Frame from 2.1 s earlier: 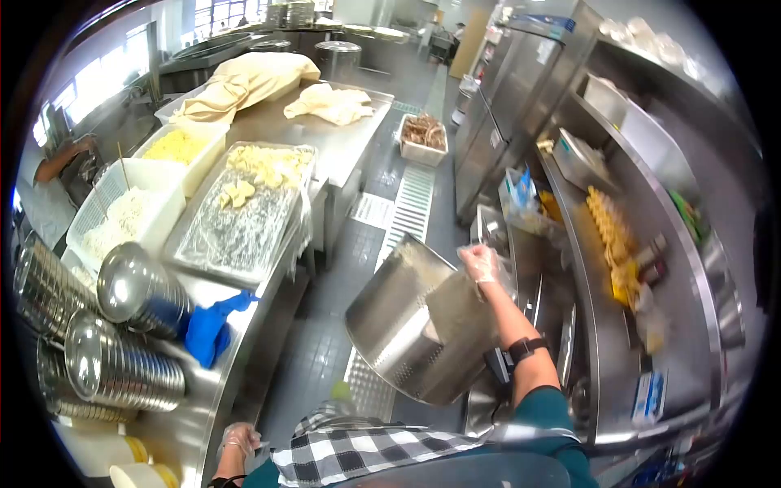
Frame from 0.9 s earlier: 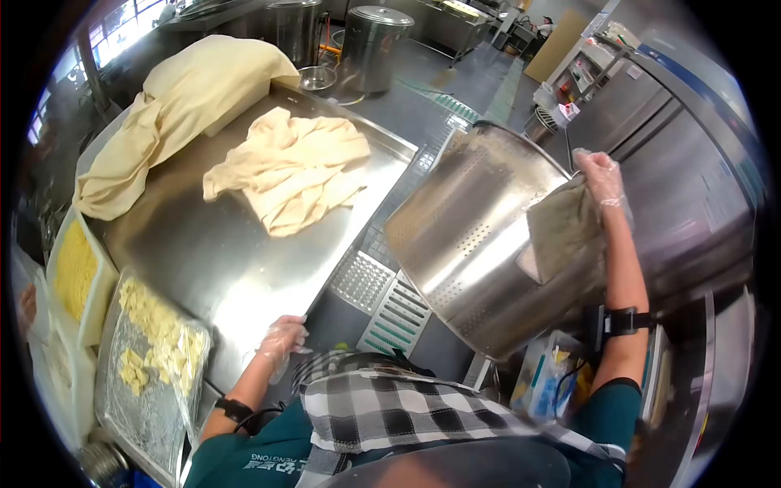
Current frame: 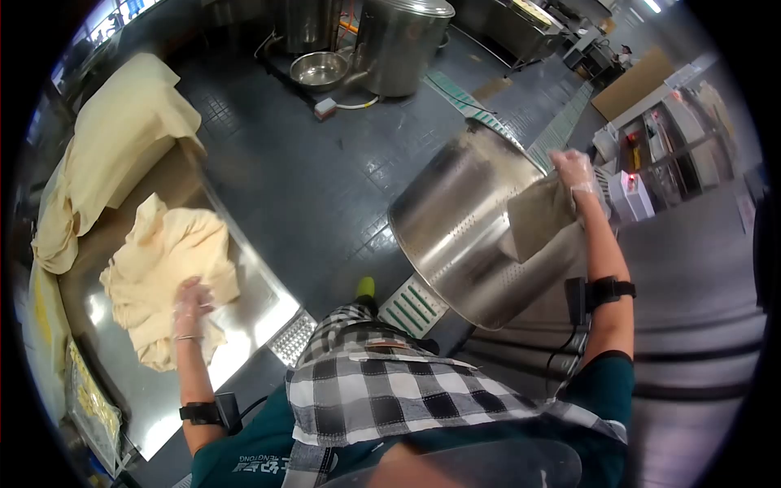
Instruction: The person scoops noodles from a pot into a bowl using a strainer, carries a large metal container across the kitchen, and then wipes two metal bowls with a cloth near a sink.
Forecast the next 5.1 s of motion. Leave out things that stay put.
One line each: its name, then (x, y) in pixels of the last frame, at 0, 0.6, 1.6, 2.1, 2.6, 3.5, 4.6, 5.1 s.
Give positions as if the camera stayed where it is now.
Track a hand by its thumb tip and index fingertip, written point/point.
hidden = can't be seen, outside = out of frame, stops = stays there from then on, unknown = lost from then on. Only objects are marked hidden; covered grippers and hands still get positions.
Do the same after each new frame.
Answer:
large perforated steel pot: (482, 226) (538, 89) (554, 14) (567, 34) (565, 31) (564, 37) (560, 26) (557, 26)
grey and white wiping cloth: (538, 216) (563, 116) (570, 46) (575, 64) (579, 62) (576, 62) (568, 44) (567, 43)
left hand: (199, 284)/(198, 274) (354, 42)/(349, 45) (467, 20)/(466, 21) (475, 22)/(471, 22) (484, 25)/(484, 26) (513, 21)/(512, 21) (524, 10)/(524, 11) (527, 9)/(527, 9)
right hand: (552, 151)/(562, 158) (565, 85)/(569, 93) (577, 35)/(579, 43) (586, 61)/(586, 67) (585, 61)/(586, 63) (579, 61)/(581, 63) (569, 44)/(569, 44) (567, 42)/(567, 43)

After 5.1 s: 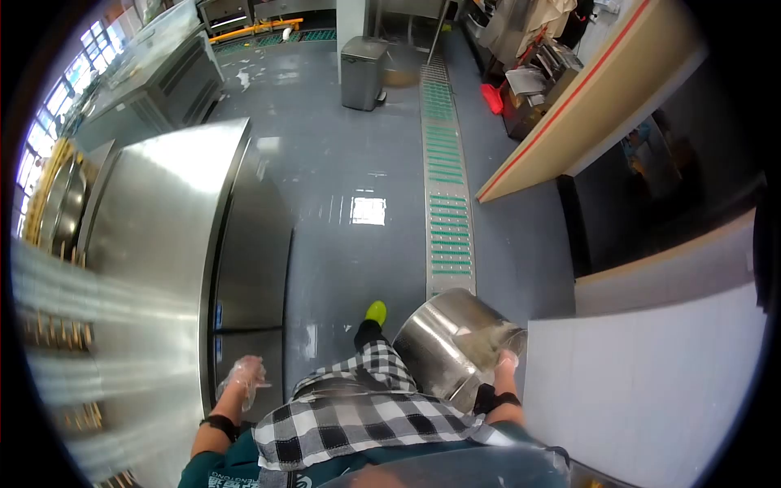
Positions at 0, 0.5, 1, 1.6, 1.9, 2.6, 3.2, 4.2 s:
large perforated steel pot: (455, 346) (453, 285) (435, 181) (435, 78) stops
grey and white wiping cloth: (498, 345) (459, 233) (448, 107) (484, 221) (477, 204) (441, 26) (397, 2) (416, 10)
left hand: (258, 363)/(258, 361) (272, 284)/(271, 289) (289, 186)/(287, 190) (296, 177)/(297, 183) (304, 162)/(302, 165) (412, 31)/(408, 37) outside (405, 1)/(411, 11)
right hand: (497, 356)/(499, 353) (468, 236)/(468, 232) (456, 106)/(461, 105) (482, 210)/(489, 215) (488, 210)/(490, 209) (456, 27)/(454, 23) (427, 7)/(427, 8) (413, 2)/(412, 5)

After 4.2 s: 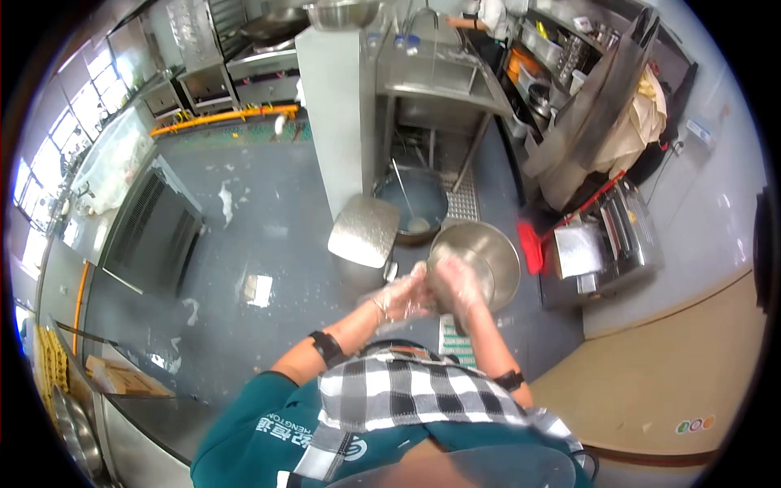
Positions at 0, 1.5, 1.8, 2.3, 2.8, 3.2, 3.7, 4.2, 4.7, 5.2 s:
grey and white wiping cloth: (442, 287) hidden hidden hidden (347, 292) (351, 278) (297, 236) (351, 262) (317, 276) (326, 273)
steel mixing bowl: (345, 13) (345, 13) (345, 13) (345, 13) (345, 13) (345, 13) (345, 13) (345, 13) (345, 13) (362, 23)
left hand: (420, 264)/(433, 275) (256, 398)/(253, 397) (259, 470)/(254, 468) (237, 487)/outside (303, 436)/(298, 434) (238, 380)/(236, 381) (214, 307)/(211, 309) (205, 238)/(207, 238) (264, 113)/(268, 116) (346, 7)/(349, 11)
right hand: (439, 261)/(437, 259) (394, 311)/(390, 300) (353, 321)/(348, 313) (286, 324)/(283, 319) (346, 279)/(341, 279) (345, 274)/(345, 281) (306, 224)/(303, 230) (353, 245)/(355, 249) (327, 270)/(327, 269) (330, 273)/(337, 269)

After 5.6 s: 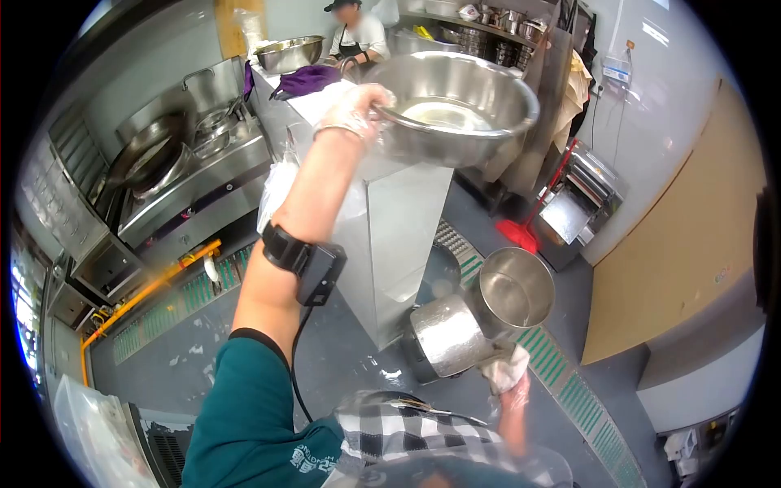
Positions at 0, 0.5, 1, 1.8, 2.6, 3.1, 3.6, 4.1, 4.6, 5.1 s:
grey and white wiping cloth: (504, 367) (604, 347) (511, 344) (522, 341) (586, 273) (512, 331) (565, 241) (541, 212) (507, 251) (513, 271)
steel mixing bowl: (447, 109) (544, 277) (526, 331) (518, 341) (511, 333) (522, 315) (506, 296) (471, 288) (460, 265) (467, 255)
left hand: (389, 94)/(387, 88) (514, 258)/(510, 250) (501, 317)/(498, 310) (494, 324)/(491, 314) (489, 321)/(485, 313) (494, 304)/(489, 295) (474, 294)/(469, 289) (448, 289)/(437, 283) (428, 269)/(417, 266) (427, 265)/(418, 258)
right hand: (516, 358)/(512, 345) (619, 355)/(616, 336) (516, 341)/(517, 343) (534, 339)/(532, 332) (606, 259)/(604, 251) (523, 323)/(522, 321) (585, 224)/(585, 218) (566, 192)/(560, 193) (524, 235)/(521, 234) (522, 261)/(487, 264)

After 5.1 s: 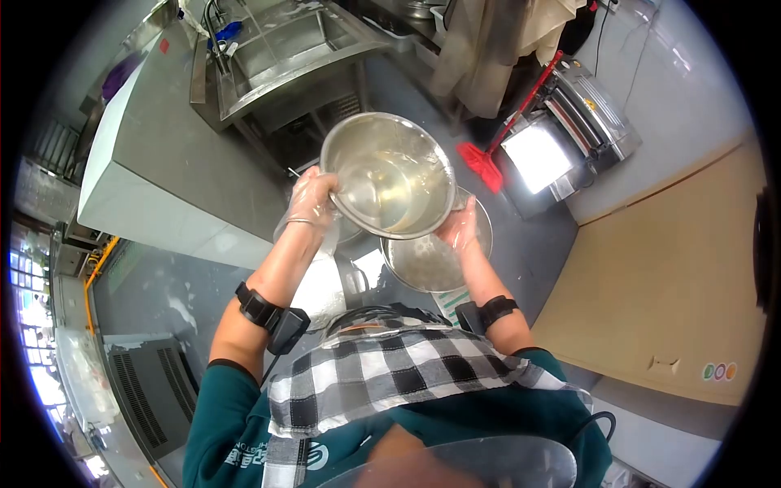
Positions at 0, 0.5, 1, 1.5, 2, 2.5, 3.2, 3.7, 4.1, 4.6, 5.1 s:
grey and white wiping cloth: (459, 203) (478, 184) (490, 196) (490, 237) (481, 243) (478, 242) (442, 242) (461, 263) (446, 244) (239, 99) (176, 69)
steel mixing bowl: (388, 174) (390, 200) (338, 114) (134, 76) (108, 103) (103, 104) stops
left hand: (338, 183)/(329, 175) (335, 209)/(331, 198) (270, 145)/(260, 139) (85, 108)/(81, 111) (68, 128)/(67, 133) (105, 108)/(103, 109) (183, 80)/(169, 87) (199, 59)/(188, 62) (200, 88)/(195, 88) (117, 113)/(115, 131) (114, 119)/(111, 134)
right hand: (471, 192)/(430, 191) (509, 186)/(480, 166) (521, 198)/(497, 182) (521, 242)/(496, 226) (514, 245)/(485, 231) (506, 241)/(483, 228) (476, 235)/(449, 227) (492, 256)/(467, 244) (476, 230)/(450, 222) (265, 81)/(250, 83) (186, 63)/(177, 64)

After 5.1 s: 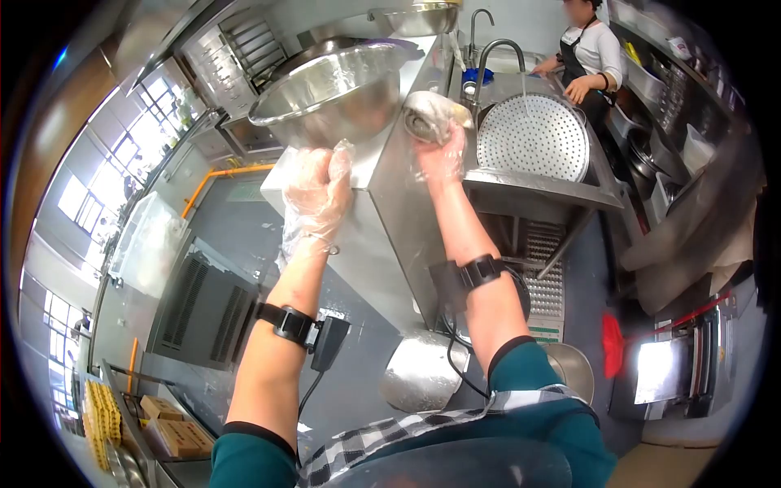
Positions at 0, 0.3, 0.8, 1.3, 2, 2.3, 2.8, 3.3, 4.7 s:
grey and white wiping cloth: (434, 117) (420, 192) (477, 363) (558, 436) (565, 455) (565, 450) (565, 451) stops
left hand: (345, 151)/(334, 166) (343, 149)/(329, 168) (340, 150)/(331, 163) (381, 133)/(366, 157) (408, 140)/(380, 154) (403, 141)/(379, 154) (403, 140)/(380, 154) (400, 143)/(380, 156) (401, 154)/(385, 154)
right hand: (450, 122)/(437, 110) (441, 197)/(425, 186) (494, 360)/(480, 349) (572, 439)/(567, 424) (579, 457)/(570, 447) (578, 453)/(569, 443) (581, 454)/(573, 442) stops

